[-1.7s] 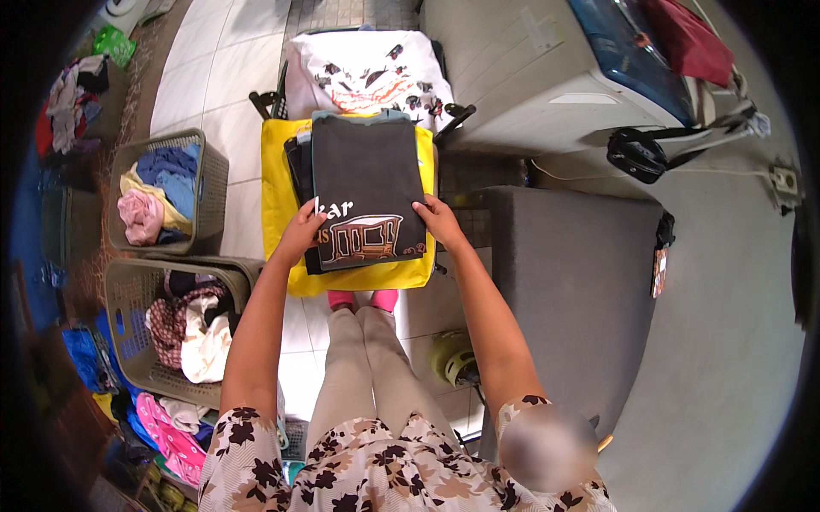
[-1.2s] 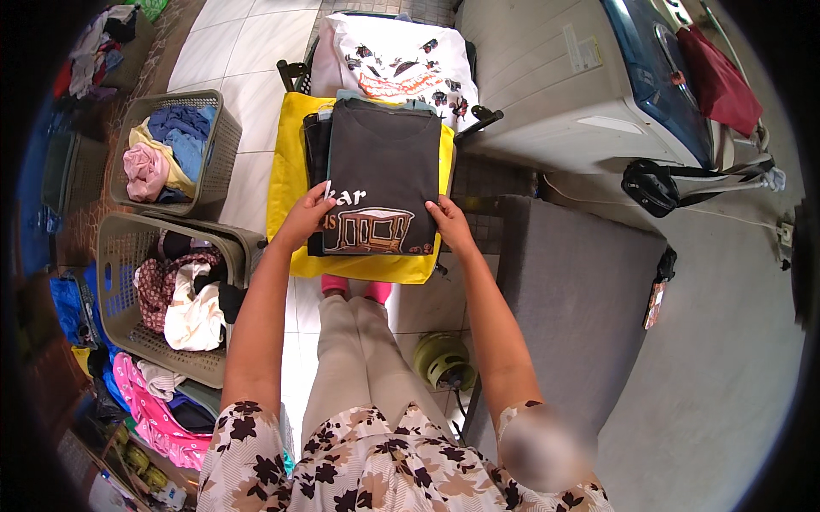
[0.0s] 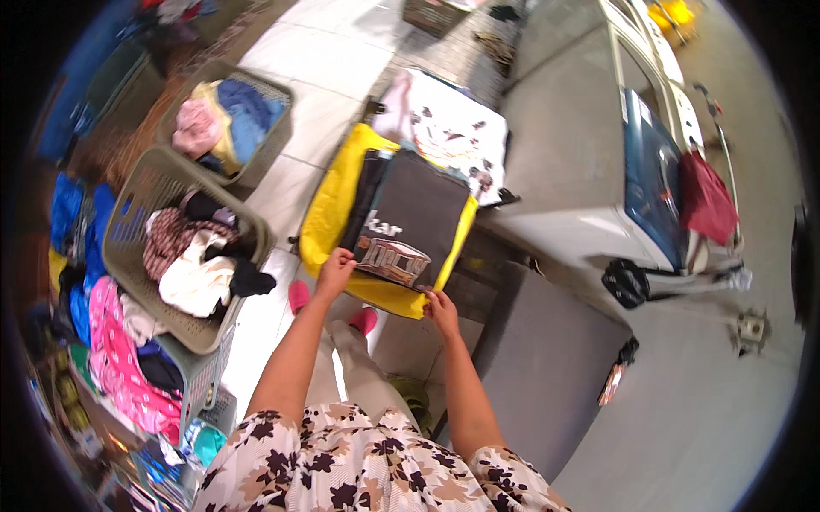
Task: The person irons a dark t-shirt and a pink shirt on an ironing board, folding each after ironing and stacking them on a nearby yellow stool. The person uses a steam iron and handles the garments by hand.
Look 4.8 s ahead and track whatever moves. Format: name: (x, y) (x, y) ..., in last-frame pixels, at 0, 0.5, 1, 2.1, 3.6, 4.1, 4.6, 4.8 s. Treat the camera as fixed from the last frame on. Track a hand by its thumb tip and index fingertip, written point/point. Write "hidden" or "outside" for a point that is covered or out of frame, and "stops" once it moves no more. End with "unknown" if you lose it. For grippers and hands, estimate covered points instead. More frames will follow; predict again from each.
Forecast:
dusty pink garment: hidden hidden hidden hidden (179, 203) (179, 203) (177, 238) (176, 255)
cream garment: (196, 275) (196, 275) (206, 286) (274, 314) (277, 337) stops
black garment with white buttons: (250, 278) (250, 278) (250, 278) (356, 320) (339, 333) (332, 333) (319, 328) (299, 315)
brown patterned garment: (168, 237) (168, 237) (168, 237) (189, 236) (258, 232) stops
pale lilac garment: hidden (131, 230) (131, 230) (131, 230) (197, 262) (202, 275) stops
plain dark garment: hidden (201, 205) (201, 205) (201, 205) (201, 205) (182, 230) (198, 233) (164, 233)
left hand: (354, 262)/(350, 256) (252, 275)/(230, 260) (254, 289)/(246, 286) (183, 249)/(181, 253) (213, 270)/(217, 276) (187, 229)/(176, 222) (197, 234)/(194, 231) (155, 259)/(158, 256)
right hand: (430, 292)/(425, 295) (390, 343)/(389, 346) (297, 310)/(302, 314) (369, 298)/(377, 307) (370, 321)/(381, 328) (350, 311)/(363, 319) (341, 305)/(353, 312) (308, 276)/(319, 278)

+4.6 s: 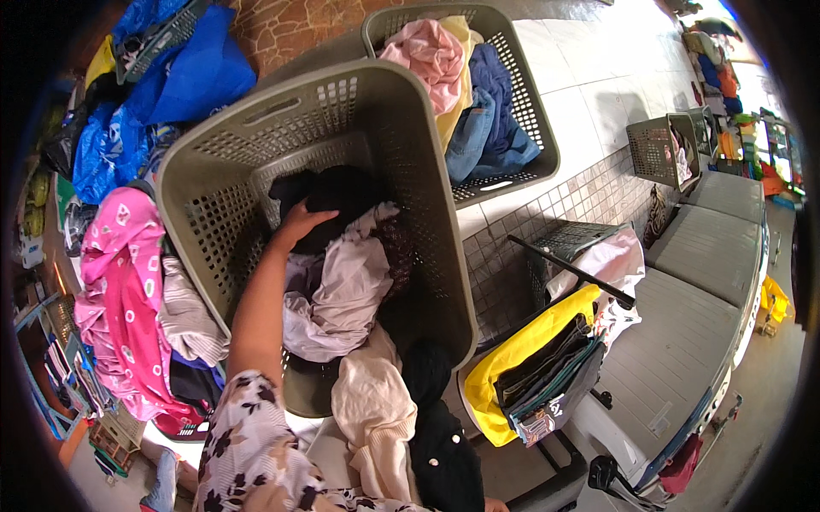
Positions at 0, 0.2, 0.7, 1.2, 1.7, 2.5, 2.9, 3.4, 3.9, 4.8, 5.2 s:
dusty pink garment: (316, 225) (309, 264) (204, 400) (372, 403) (450, 429) outside outside outside outside outside outside
cream garment: (375, 416) (376, 411) (347, 265) (340, 234) (340, 234) (340, 234) hidden hidden hidden hidden hidden
black garment with white buttons: (442, 442) (460, 453) (428, 378) (366, 503) (366, 503) (366, 503) (366, 503) (366, 503) hidden hidden hidden
plain dark garment: (327, 202) (295, 202) (116, 323) (348, 391) (250, 476) (243, 502) (276, 450) hidden hidden hidden hidden
left hand: (332, 215)/(322, 195) (262, 238)/(260, 219) (121, 355)/(166, 309) (344, 404)/(314, 358) (107, 424)/(124, 416) (222, 502)/(195, 437) (386, 481)/(397, 474) (450, 438)/(458, 426) unknown
right hand: (489, 451)/(477, 441) (490, 425)/(477, 409) (410, 389)/(408, 350) (362, 409)/(368, 378) (501, 443)/(516, 422) outside unknown

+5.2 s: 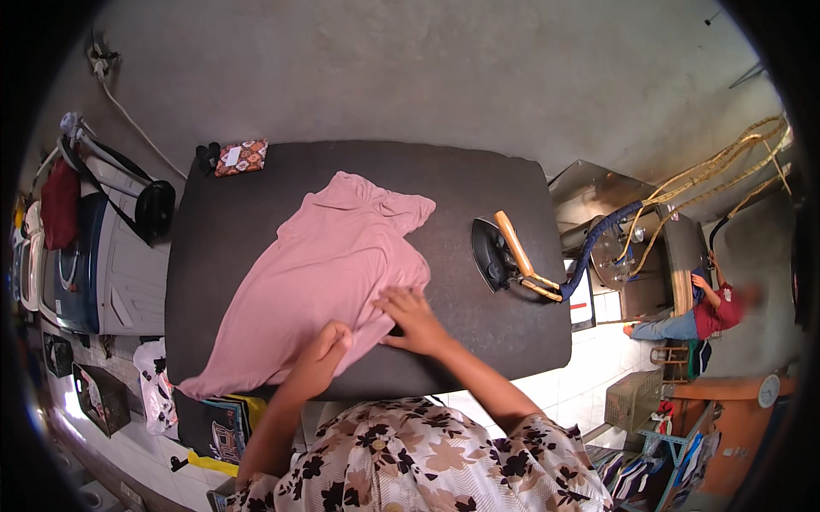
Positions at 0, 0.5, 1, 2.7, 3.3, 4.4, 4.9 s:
dusty pink garment: (320, 282) (250, 321) (281, 322) (344, 356) (401, 350) (351, 386) (290, 298)
left hand: (343, 343)/(344, 343) (56, 384)/(50, 378) (71, 348)/(73, 339) unknown
right hand: (396, 323)/(387, 294) (462, 232)/(465, 214) (420, 270)/(422, 250) (414, 261)/(409, 250) (477, 339)/(482, 335) (461, 331)/(457, 306) unknown

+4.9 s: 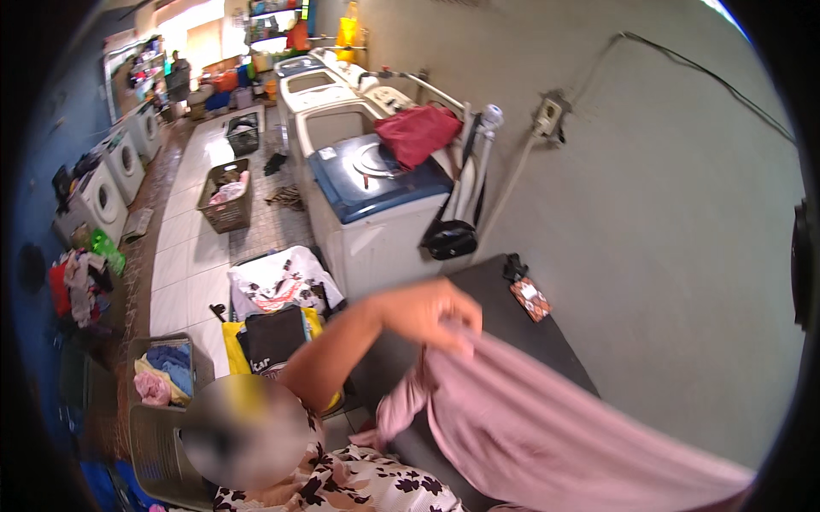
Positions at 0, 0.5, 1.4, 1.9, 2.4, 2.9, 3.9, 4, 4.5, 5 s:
dusty pink garment: (538, 429) (598, 410) (484, 411) (507, 448) (511, 454) (508, 449) (639, 455) (618, 442) (602, 403) (567, 391)
left hand: (457, 357)/(465, 346) (452, 230)/(464, 225) (392, 332)/(389, 325) (513, 373)/(519, 366) (522, 411)/(535, 387) (520, 405)/(532, 381) (475, 324)/(482, 323) (467, 271)/(475, 268) (415, 141)/(429, 142) (415, 119)/(418, 122)

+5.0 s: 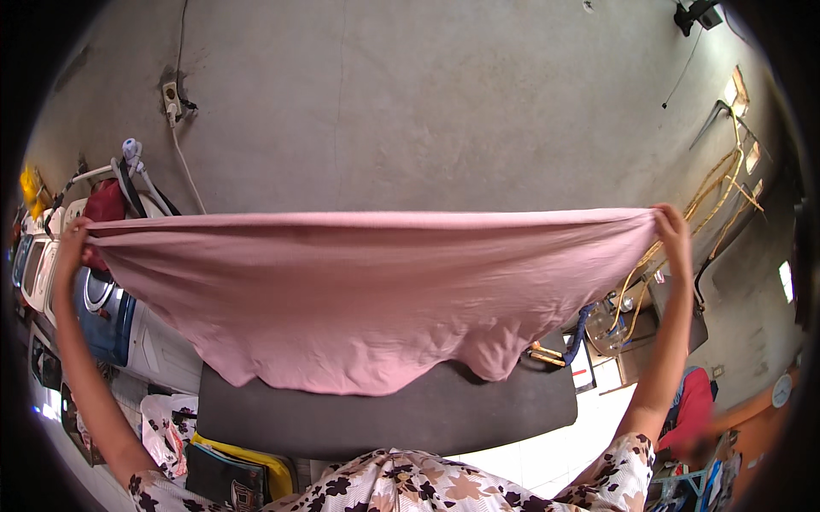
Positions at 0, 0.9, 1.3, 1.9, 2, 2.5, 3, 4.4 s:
dusty pink garment: (372, 294) (383, 249) (372, 326) (367, 351) (365, 352) (349, 354) (339, 361) (345, 347)
steam iron with wooden handle: (509, 341) (509, 341) (509, 341) (509, 341) (509, 341) (508, 330) (490, 337) (343, 400)
left hand: (79, 224)/(83, 223) (83, 223)/(87, 232) (139, 359)/(144, 357) (195, 417)/(191, 409) (234, 411)/(225, 396) (196, 429)/(180, 423) (199, 424)/(198, 427) (200, 431)/(196, 425)
right hand: (656, 212)/(653, 207) (634, 252)/(630, 249) (585, 361)/(581, 359) (503, 405)/(509, 403) (481, 404)/(494, 394) (510, 320)/(526, 312) (501, 318)/(510, 320) (360, 403)/(378, 393)

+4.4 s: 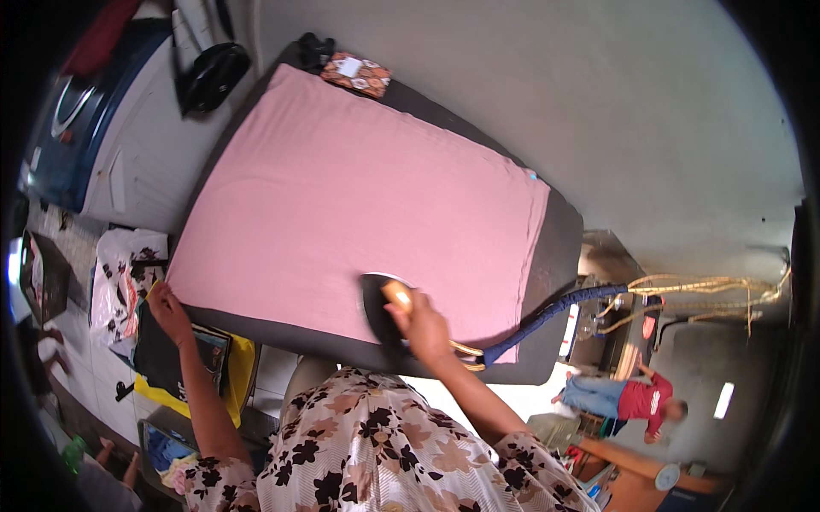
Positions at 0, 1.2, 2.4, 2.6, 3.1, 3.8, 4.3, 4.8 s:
dusty pink garment: (359, 211) (362, 226) (362, 226) (362, 226) (362, 226) (362, 226) (366, 233) (352, 267)
steam iron with wooden handle: (392, 311) (256, 140) (449, 306) (486, 324) (507, 336) (555, 294) stops
left hand: (164, 292)/(161, 285) (188, 242)/(184, 244) (172, 236)/(166, 239) (168, 232)/(163, 237) (166, 230)/(160, 234) (152, 253)/(144, 257) (139, 272)/(133, 280) (154, 324)/(149, 328)
right hand: (390, 306)/(412, 299) (260, 122)/(283, 113) (429, 297)/(448, 294) (474, 313)/(486, 319) (497, 329)/(509, 328) (556, 297)/(570, 294) (520, 354)/(513, 355) (508, 385)/(506, 391)

